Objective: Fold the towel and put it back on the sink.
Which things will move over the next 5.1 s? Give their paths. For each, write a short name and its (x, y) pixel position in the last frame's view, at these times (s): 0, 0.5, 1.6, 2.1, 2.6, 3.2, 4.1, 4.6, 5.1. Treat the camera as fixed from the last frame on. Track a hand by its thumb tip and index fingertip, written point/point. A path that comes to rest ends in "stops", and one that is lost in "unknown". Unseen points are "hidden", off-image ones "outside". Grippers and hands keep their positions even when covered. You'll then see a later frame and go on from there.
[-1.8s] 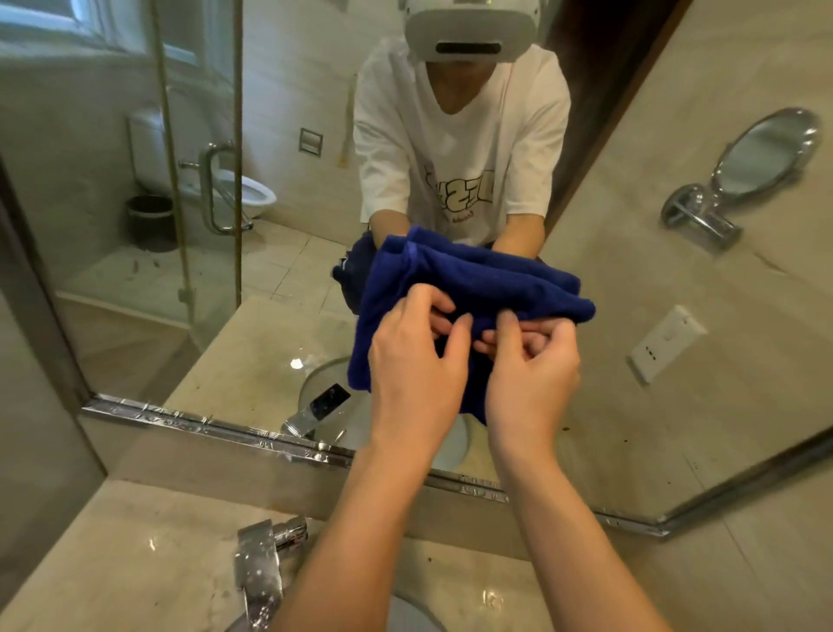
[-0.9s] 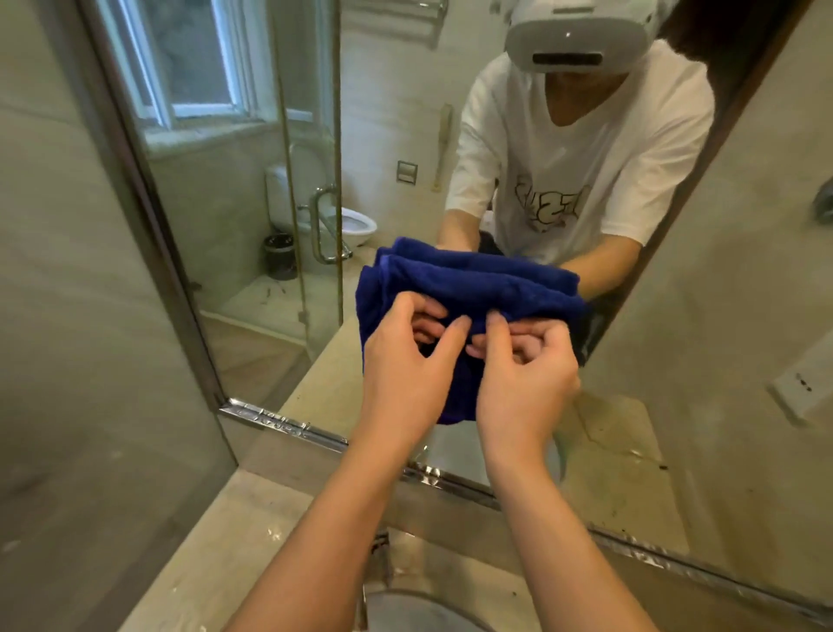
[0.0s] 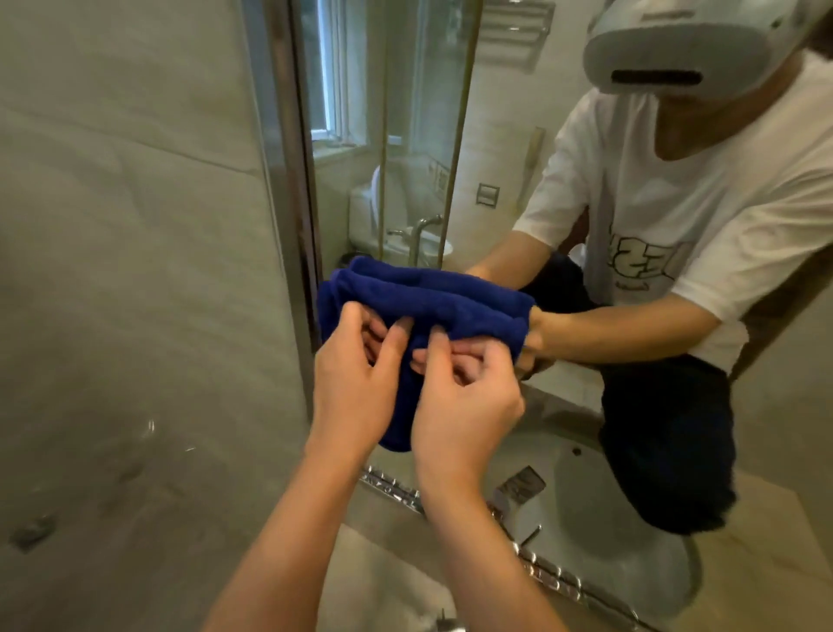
blue towel: (414, 332) (403, 314) (390, 379) (502, 451) (560, 483) (657, 534) outside outside outside
left hand: (401, 319)/(389, 336) (397, 297)/(380, 316) (378, 366)/(359, 378) (490, 432)/(484, 438) (546, 460)/(525, 480) (633, 508)/(628, 521) outside outside outside
right hand: (439, 330)/(440, 346) (431, 300)/(436, 323) (415, 377)/(418, 382) (534, 451)/(532, 456) (599, 484)/(596, 478) (709, 543)/(700, 552) outside outside outside

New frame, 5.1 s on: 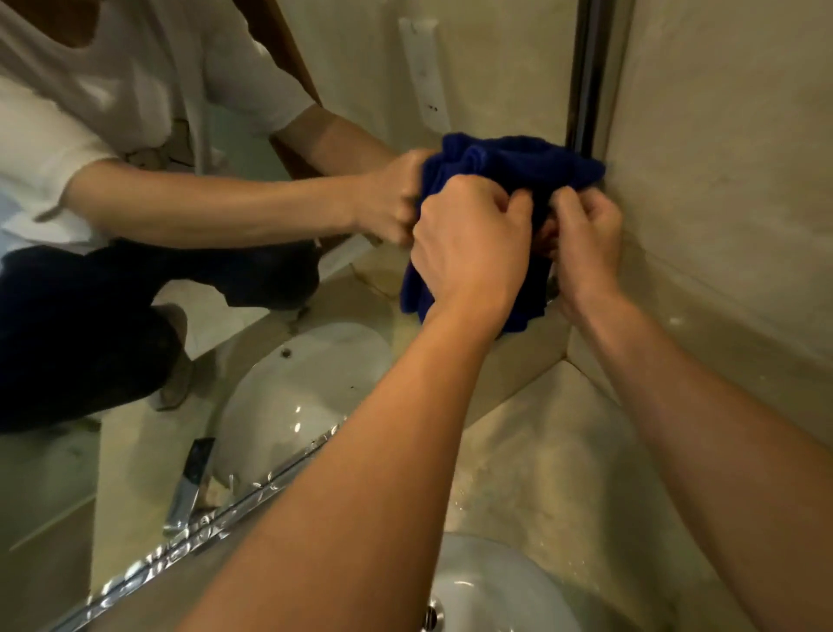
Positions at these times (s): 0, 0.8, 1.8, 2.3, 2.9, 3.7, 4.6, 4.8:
blue towel: (523, 215) (271, 403) outside outside (41, 588) (442, 342) (383, 415) (342, 493)
left hand: (514, 184)/(516, 230) (240, 408)/(258, 410) outside outside (18, 580)/(33, 591) (425, 323)/(425, 337) (352, 416)/(354, 409) (302, 470)/(321, 451)
right hand: (553, 192)/(550, 206) (315, 370)/(307, 367) outside outside (50, 555)/(73, 545) (458, 313)/(484, 303) (412, 384)/(430, 375) (319, 457)/(329, 446)

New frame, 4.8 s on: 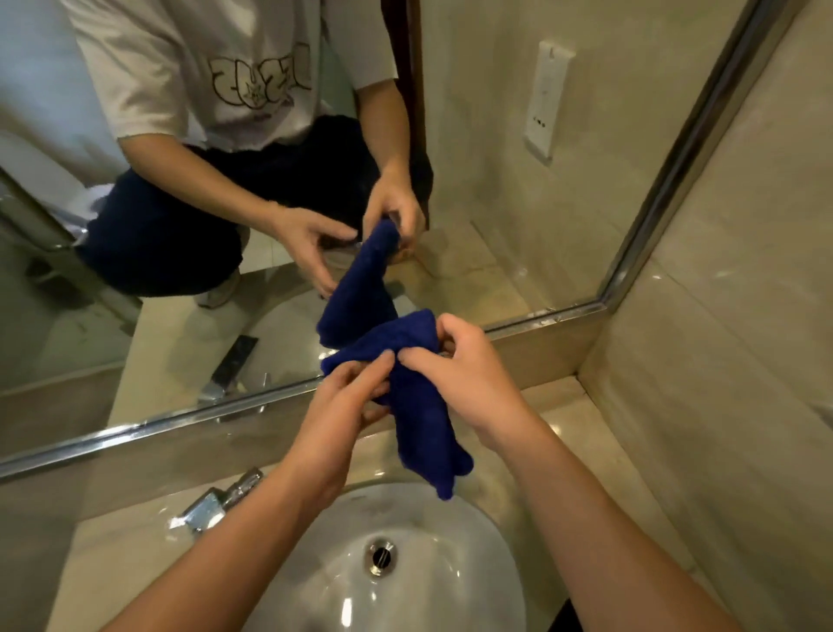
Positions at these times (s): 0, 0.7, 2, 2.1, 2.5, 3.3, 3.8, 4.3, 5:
blue towel: (410, 384) (276, 450) (299, 478) (348, 454) (357, 462) (407, 458) (400, 462) (484, 441) (555, 316)
left hand: (391, 354)/(397, 353) (266, 396)/(286, 381) (277, 387)/(316, 410) (286, 377)/(305, 401) (335, 393)/(352, 411) (358, 395)/(358, 381) (353, 383)/(343, 401) (460, 412)/(454, 368) (522, 325)/(509, 324)
right hand: (403, 351)/(409, 348) (256, 420)/(265, 413) (445, 348)/(468, 364) (478, 393)/(464, 436) (442, 415)/(415, 405) (472, 460)/(476, 413) (497, 432)/(522, 446) (543, 422)/(550, 409) (600, 290)/(630, 294)

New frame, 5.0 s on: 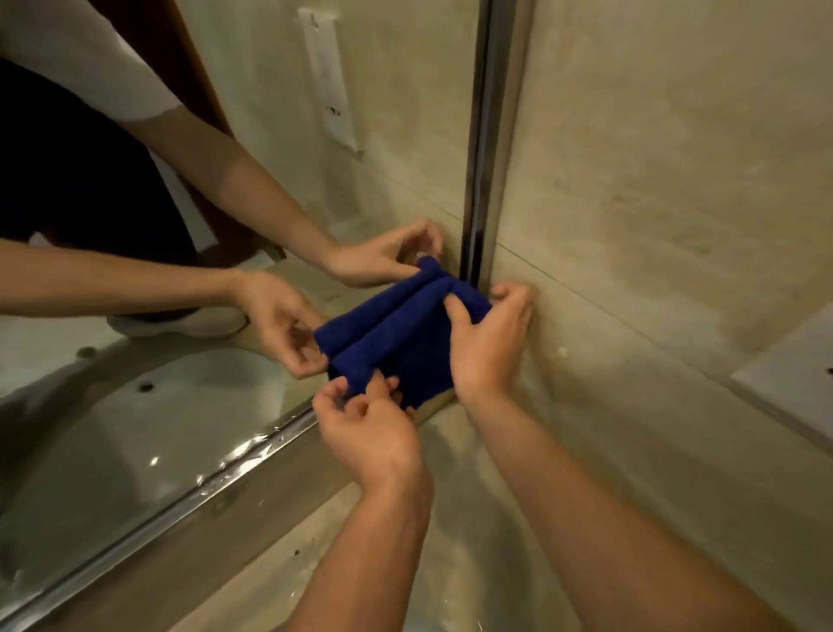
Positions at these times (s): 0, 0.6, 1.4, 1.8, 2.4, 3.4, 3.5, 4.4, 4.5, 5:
blue towel: (410, 345) (420, 342) (349, 395) (413, 345) (327, 412) (291, 432) (263, 453) (183, 508) (149, 531) (168, 519)
left hand: (372, 372)/(353, 378) (436, 334)/(439, 344) (339, 404)/(365, 422) (414, 349)/(432, 356) (319, 422)/(341, 439) (279, 453)/(286, 469) (246, 477)/(249, 496) (166, 525)/(164, 559) (126, 553)/(119, 591) (157, 545)/(178, 544)
right hand: (452, 296)/(487, 292) (447, 308)/(456, 302) (383, 363)/(395, 356) (440, 315)/(449, 313) (361, 377)/(369, 376) (324, 406)/(312, 422) (292, 425)/(287, 438) (233, 467)/(235, 469) (198, 488)/(208, 491) (202, 470)/(227, 476)

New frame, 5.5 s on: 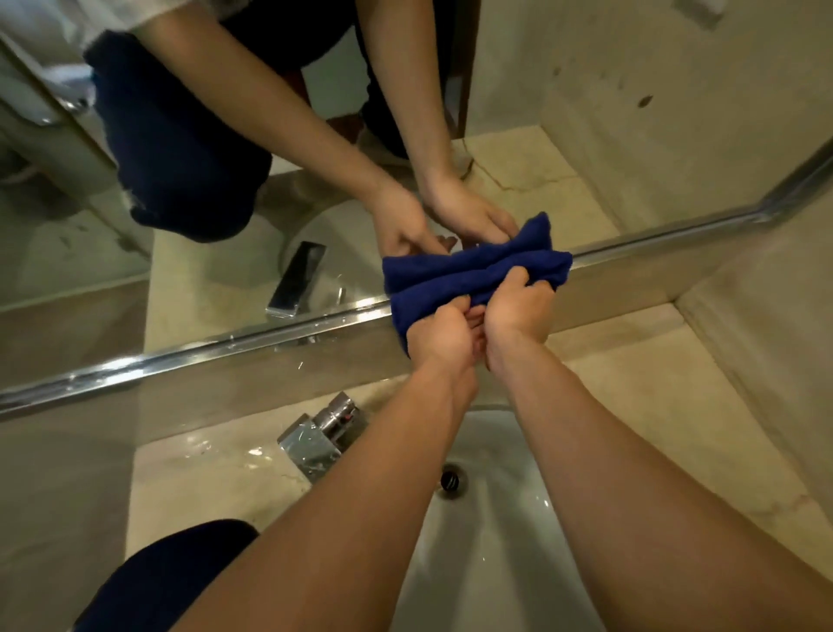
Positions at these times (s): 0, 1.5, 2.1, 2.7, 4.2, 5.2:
blue towel: (475, 285) (302, 336) (133, 380) (31, 398) (176, 366) (670, 249)
left hand: (468, 303)/(481, 306) (285, 348)/(279, 346) (110, 384)/(87, 382) (5, 411)/(2, 413) (122, 366)/(135, 368) (641, 256)/(606, 270)
right hand: (521, 269)/(513, 277) (350, 315)/(342, 326) (146, 372)/(159, 396) (41, 393)/(29, 421) (204, 357)/(222, 353) (699, 252)/(704, 245)

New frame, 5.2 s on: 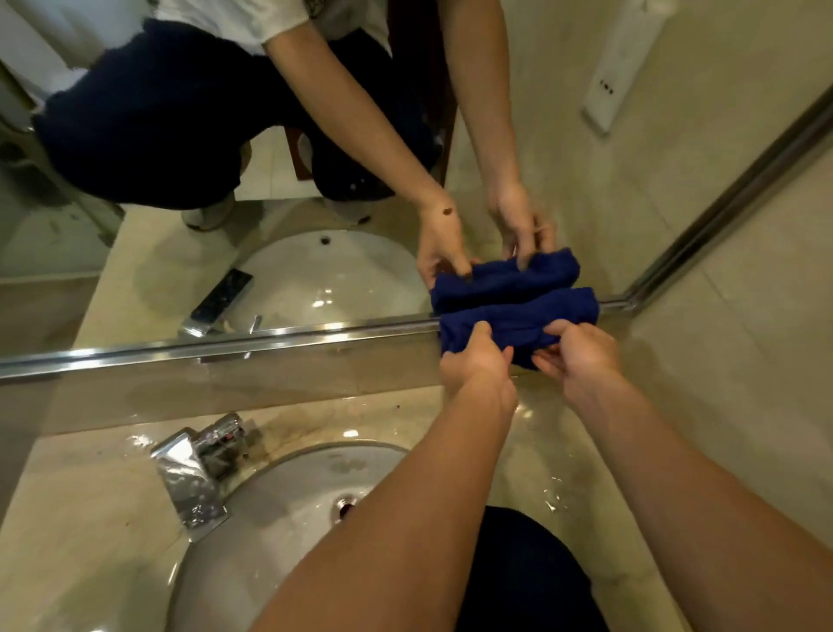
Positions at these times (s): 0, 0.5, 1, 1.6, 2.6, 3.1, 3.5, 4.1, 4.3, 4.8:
blue towel: (518, 324) (555, 317) (447, 335) (126, 373) outside outside outside (73, 391) (7, 367) outside
left hand: (489, 328)/(470, 335) (528, 321)/(510, 327) (416, 331)/(413, 331) (69, 365)/(71, 363) outside outside outside (16, 360)/outside outside outside
right hand: (542, 331)/(546, 325) (585, 312)/(592, 309) (480, 313)/(505, 307) (153, 350)/(185, 340) outside/(4, 345) outside/(42, 368) outside/(30, 355) (92, 362)/(143, 342) (3, 307)/(63, 279) outside

